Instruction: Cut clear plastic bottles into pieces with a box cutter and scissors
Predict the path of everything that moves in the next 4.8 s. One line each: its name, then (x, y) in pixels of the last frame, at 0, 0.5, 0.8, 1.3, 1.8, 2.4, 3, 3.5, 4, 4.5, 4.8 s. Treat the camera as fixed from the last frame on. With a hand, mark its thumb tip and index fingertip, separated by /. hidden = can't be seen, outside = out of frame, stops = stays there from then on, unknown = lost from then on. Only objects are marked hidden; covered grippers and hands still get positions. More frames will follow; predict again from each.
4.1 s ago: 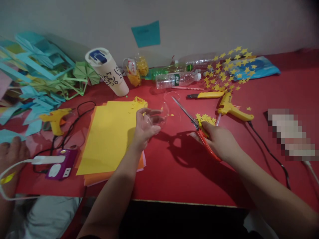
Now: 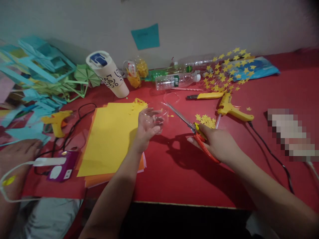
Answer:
clear plastic bottle top: (156, 119) (155, 120) (155, 120) (153, 120) (157, 122) (161, 126) (160, 124) (156, 125) (158, 127) (154, 131) (153, 127)
red-handled scissors: (194, 129) (193, 129) (194, 129) (193, 128) (193, 129) (193, 128) (193, 128) (193, 129) (193, 130) (193, 128) (198, 123)
left hand: (158, 129)/(153, 110) (163, 132)/(147, 110) (163, 131)/(147, 110) (162, 132)/(146, 111) (161, 134)/(150, 111) (163, 138)/(157, 114) (161, 140)/(155, 114) (156, 142)/(155, 115) (156, 145)/(159, 119) (150, 142)/(160, 121) (143, 126)/(160, 115)
right hand: (185, 134)/(199, 138) (187, 133)/(198, 136) (189, 133)/(201, 136) (190, 132)/(201, 135) (190, 132)/(200, 135) (190, 132)/(201, 135) (191, 133)/(200, 134) (192, 135)/(201, 135) (192, 134)/(200, 132) (191, 132)/(203, 136) (192, 126)/(205, 132)

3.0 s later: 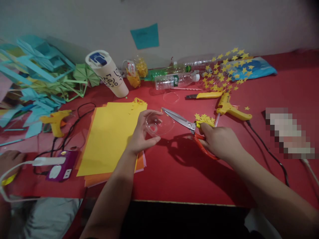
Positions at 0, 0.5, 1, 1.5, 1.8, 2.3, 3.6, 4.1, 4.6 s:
clear plastic bottle top: (159, 123) (156, 124) (157, 126) (153, 130) (153, 126) (155, 124) (157, 120) (156, 119) (154, 118)
red-handled scissors: (192, 127) (192, 128) (192, 129) (193, 127) (198, 122) (197, 126) (188, 127) (190, 127) (197, 123)
left hand: (161, 139)/(155, 113) (155, 141)/(155, 114) (156, 144)/(158, 118) (150, 141)/(159, 120) (143, 125)/(160, 114) (148, 124)/(158, 113) (168, 126)/(145, 112) (168, 127)/(146, 111) (166, 127)/(148, 110)
right hand: (190, 133)/(199, 134) (191, 134)/(200, 134) (191, 133)/(199, 131) (190, 132)/(202, 135) (191, 125)/(204, 132) (187, 128)/(201, 134) (183, 131)/(194, 135) (185, 132)/(196, 135) (187, 126)/(200, 135)

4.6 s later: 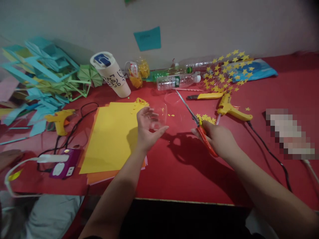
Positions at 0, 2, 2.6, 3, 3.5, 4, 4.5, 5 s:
clear plastic bottle top: (156, 117) (157, 118) (157, 117) (157, 121) (157, 119) (157, 116) (164, 126) (167, 104)
red-handled scissors: (197, 122) (193, 127) (197, 124) (197, 126) (194, 126) (198, 123) (198, 119) (208, 111)
left hand: (167, 126)/(150, 109) (163, 130)/(152, 107) (159, 129)/(153, 108) (152, 122)/(161, 113) (161, 125)/(153, 111) (166, 125)/(150, 108) (158, 120)/(164, 120) (165, 100)/(168, 101)
right hand: (188, 125)/(200, 134) (189, 131)/(200, 133) (189, 126)/(202, 133) (188, 128)/(201, 136) (187, 128)/(201, 137) (189, 127)/(203, 134) (196, 127)/(208, 129) (205, 120)/(218, 122)

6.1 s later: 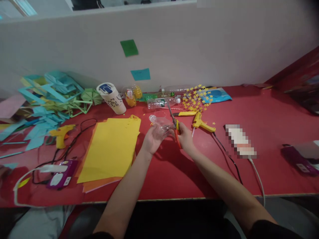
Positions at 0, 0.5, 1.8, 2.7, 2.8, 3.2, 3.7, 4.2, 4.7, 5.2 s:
clear plastic bottle top: (160, 127) (153, 128) (144, 123) (147, 124) (147, 123) (147, 123) (148, 124) (150, 125) hidden hidden
red-handled scissors: (175, 125) (176, 128) (173, 139) (168, 144) (168, 144) (168, 145) (169, 145) (168, 144) (169, 143) (169, 141)
left hand: (157, 122)/(162, 123) (148, 127)/(154, 122) (141, 122)/(143, 118) (144, 123)/(146, 119) (144, 123)/(145, 119) (143, 123)/(145, 119) (145, 124)/(145, 119) (148, 125)/(149, 120) unknown
right hand: (169, 131)/(175, 130) (167, 135)/(173, 135) (168, 147)/(177, 148) (162, 151)/(173, 155) (162, 150)/(173, 155) (162, 151)/(174, 154) (163, 150)/(173, 155) (161, 151)/(173, 156) (163, 148)/(173, 155) (163, 146)/(173, 154)

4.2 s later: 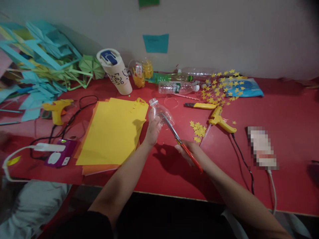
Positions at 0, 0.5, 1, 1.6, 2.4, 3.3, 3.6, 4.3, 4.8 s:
clear plastic bottle top: (160, 114) hidden hidden (165, 116) (160, 108) stops
right hand: (170, 147)/(181, 153) (173, 144)/(182, 152) (174, 142)/(182, 151) (172, 142)/(184, 151) (173, 143)/(182, 152) (175, 145)/(188, 150) stops

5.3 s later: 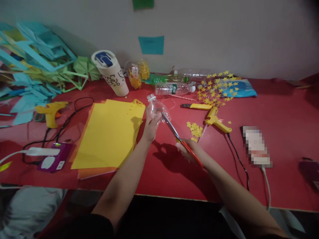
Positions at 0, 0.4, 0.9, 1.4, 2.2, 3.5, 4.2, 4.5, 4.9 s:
clear plastic bottle top: (157, 110) (157, 110) (161, 112) (161, 112) (165, 114) (161, 111) (162, 112) stops
left hand: (160, 111)/(154, 104) (160, 111)/(154, 105) (161, 112)/(158, 105) (160, 113)/(157, 105) (165, 116)/(160, 106) (162, 114)/(158, 105) (163, 115)/(160, 105) (165, 116)/(160, 104) (165, 117)/(161, 106)

